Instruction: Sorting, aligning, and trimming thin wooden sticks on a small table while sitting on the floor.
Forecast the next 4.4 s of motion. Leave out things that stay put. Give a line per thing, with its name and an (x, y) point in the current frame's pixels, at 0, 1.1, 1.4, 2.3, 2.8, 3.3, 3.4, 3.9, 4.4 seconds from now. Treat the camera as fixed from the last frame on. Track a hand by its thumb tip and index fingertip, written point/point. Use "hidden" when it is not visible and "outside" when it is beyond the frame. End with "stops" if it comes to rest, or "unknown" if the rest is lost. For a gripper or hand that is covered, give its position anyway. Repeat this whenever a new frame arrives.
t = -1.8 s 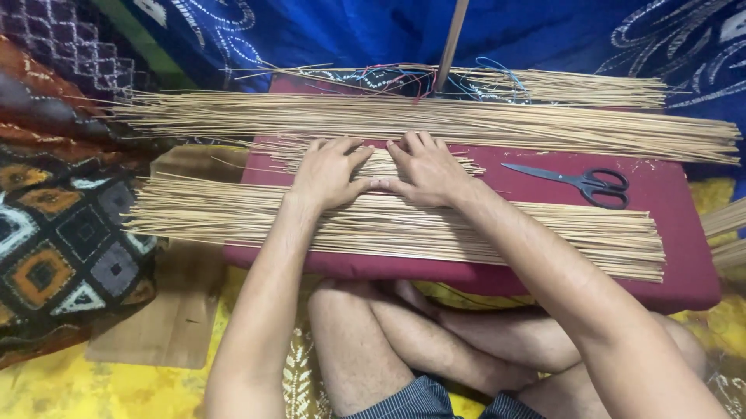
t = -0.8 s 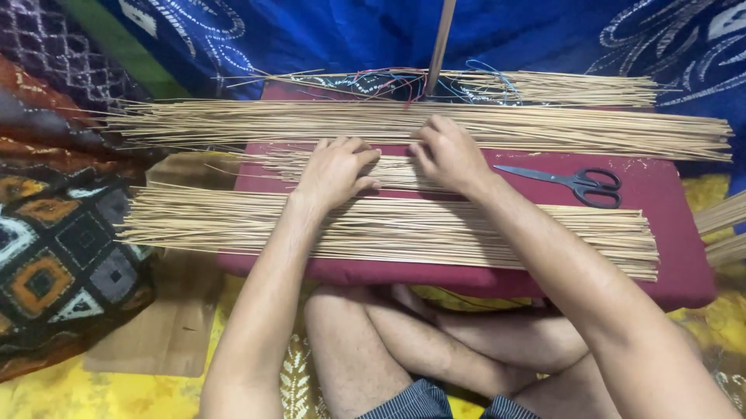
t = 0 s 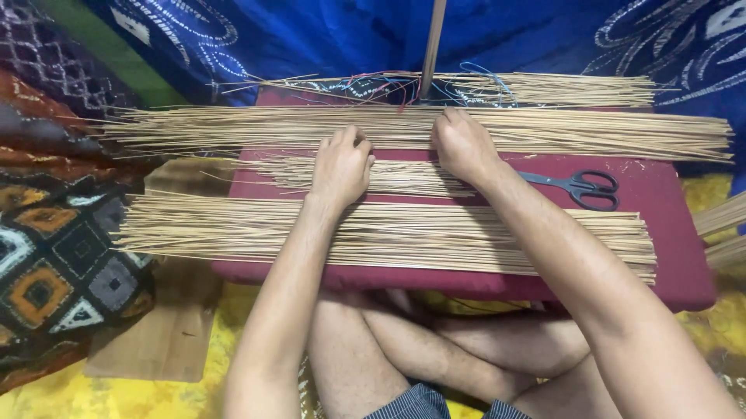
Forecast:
long thin wooden stick: hidden (430, 206) (441, 245) (388, 267) (384, 243) (393, 246) (392, 247) (390, 249) (391, 255)
left hand: (372, 158)/(367, 152) (413, 206)/(424, 206) (453, 245)/(462, 244) (478, 258)/(479, 261) (480, 248)/(481, 246) (481, 257)/(478, 255) (480, 260)/(475, 257) (480, 262)/(474, 261) (478, 269)/(472, 267)
right hand: (437, 139)/(443, 136) (506, 211)/(508, 208) (506, 252)/(512, 253) (570, 273)/(567, 266) (636, 253)/(638, 247) (649, 258)/(651, 252) (648, 258)/(650, 252) (644, 260)/(646, 254) (647, 266)/(648, 263)

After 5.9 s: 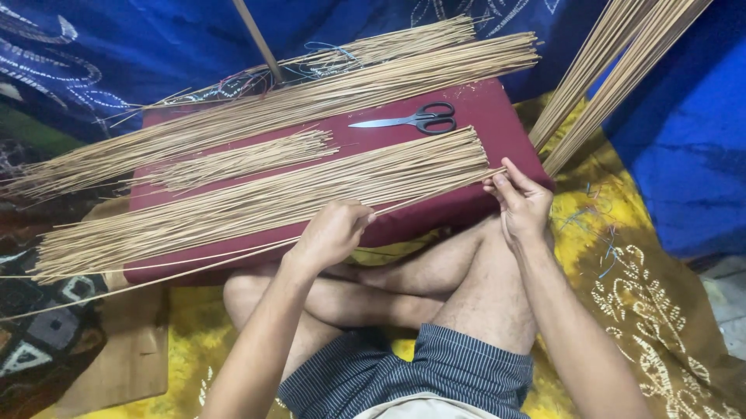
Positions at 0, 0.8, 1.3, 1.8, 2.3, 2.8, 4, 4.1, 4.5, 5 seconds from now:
long thin wooden stick: (262, 251) (282, 253) (256, 237) (270, 239) (332, 229) (400, 224) (436, 235) (435, 235) (416, 236) (414, 238)
left hand: (366, 221)/(360, 234) (389, 226)/(389, 233) (341, 223)/(342, 222) (367, 228)/(366, 229) (351, 228)/(348, 234) (325, 233)/(323, 235) (282, 205)/(280, 201) (284, 202)/(284, 190) (311, 193)/(316, 171) (311, 187)/(312, 169)
right hand: (498, 179)/(510, 159) (416, 223)/(408, 214) (446, 203)/(445, 207) (399, 225)/(395, 226) (404, 232)/(405, 231) (425, 228)/(423, 227) (396, 231)/(389, 228) (397, 227)/(390, 225) (399, 225)/(386, 233) (396, 229)/(384, 233)

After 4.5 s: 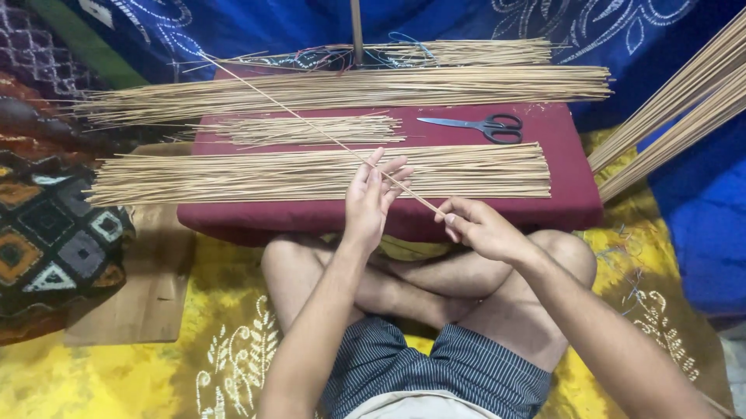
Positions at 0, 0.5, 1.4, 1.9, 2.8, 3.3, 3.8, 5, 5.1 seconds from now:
black-handled scissors: (480, 126) (480, 126) (478, 121) (451, 132) (413, 148) (413, 148) (415, 145) (422, 105) (449, 101)
long thin wooden stick: (469, 230) (463, 233) (441, 218) (437, 214) (429, 210) (429, 210) (430, 213) (466, 275) (464, 275)
left hand: (375, 169)/(381, 149) (372, 164)/(374, 147) (389, 169)/(396, 156) (393, 170)/(401, 155) (397, 172)/(409, 161) (397, 172)/(409, 161) (398, 172)/(411, 163) stops
right hand: (451, 217)/(437, 223) (445, 221)/(432, 223) (504, 131)/(508, 118) (457, 164)/(491, 148) (448, 145)/(456, 141) (455, 142)/(451, 139) (446, 144)/(448, 138) (435, 130)/(454, 109) (461, 125)/(475, 105)

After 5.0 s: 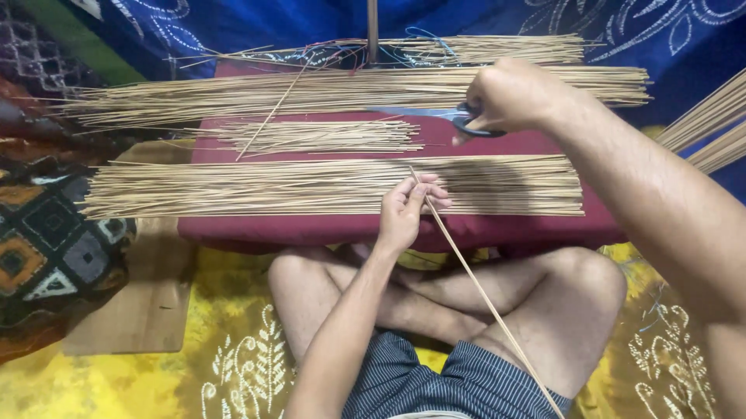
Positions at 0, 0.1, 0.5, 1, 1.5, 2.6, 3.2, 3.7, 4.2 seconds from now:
black-handled scissors: (446, 114) (474, 109) (500, 120) stops
long thin wooden stick: (487, 299) (485, 298) (482, 295) (487, 304) (535, 263) (558, 210) (449, 202) (327, 202) (333, 195)
left hand: (423, 186)/(434, 176) (421, 185)/(432, 178) (415, 184)/(428, 177) (410, 182)/(423, 176) (312, 145)/(319, 132) (394, 218)/(402, 215) (421, 218)/(420, 201) (368, 204)/(371, 201) (414, 196)/(413, 196)
right hand: (460, 143)/(482, 119) (487, 136)/(503, 114) (522, 145)/(528, 123) (490, 158)/(488, 154) (476, 231)/(466, 246) (473, 217)/(468, 216) (486, 210)/(484, 206) (534, 200)/(537, 198) (555, 194)/(550, 189)

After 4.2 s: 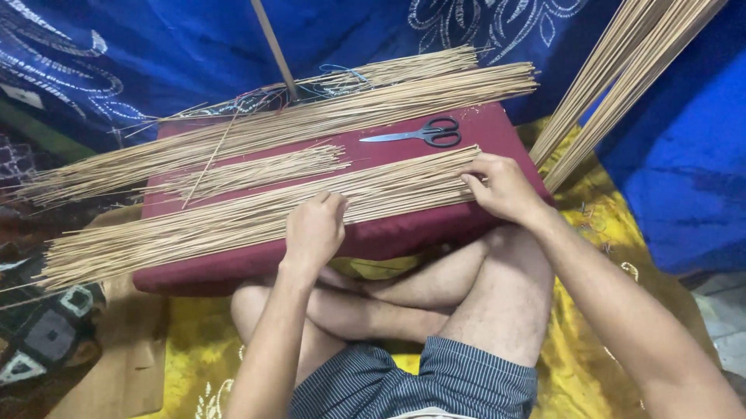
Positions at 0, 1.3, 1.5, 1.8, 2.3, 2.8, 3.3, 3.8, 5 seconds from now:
left hand: (342, 208)/(343, 208) (380, 181)/(380, 184) (385, 184)/(382, 183) (389, 188)/(384, 184) (381, 192)/(383, 184) (383, 192)/(379, 178) (382, 194)/(374, 176) (382, 194)/(374, 177) (385, 217)/(356, 172)
right hand: (466, 181)/(462, 177) (489, 162)/(491, 155) (490, 162)/(491, 154) (491, 163)/(491, 156) (491, 166)/(491, 159) (492, 157)/(491, 149) (484, 158)/(481, 154) (488, 148)/(476, 147) (452, 188)/(464, 148)

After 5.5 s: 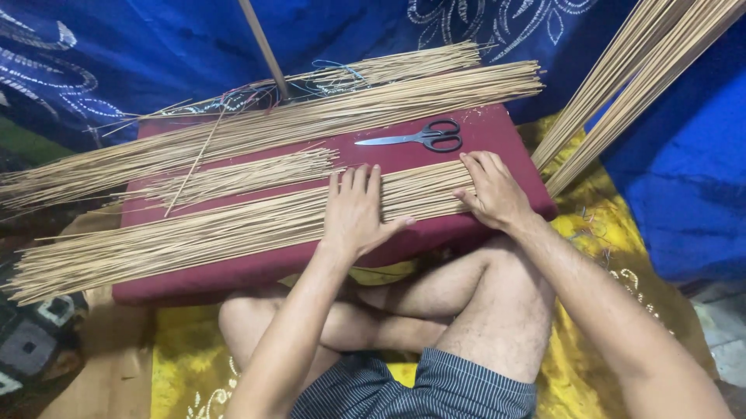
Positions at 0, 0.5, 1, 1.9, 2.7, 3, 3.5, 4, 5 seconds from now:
left hand: (411, 222)/(377, 167) (437, 218)/(422, 166) stops
right hand: (455, 193)/(462, 157) (463, 186)/(464, 156) (466, 196)/(483, 153) (463, 206)/(485, 156) (468, 218)/(489, 157) (467, 219)/(485, 155) (468, 223)/(489, 159) (474, 229)/(497, 164) (477, 225)/(501, 159)

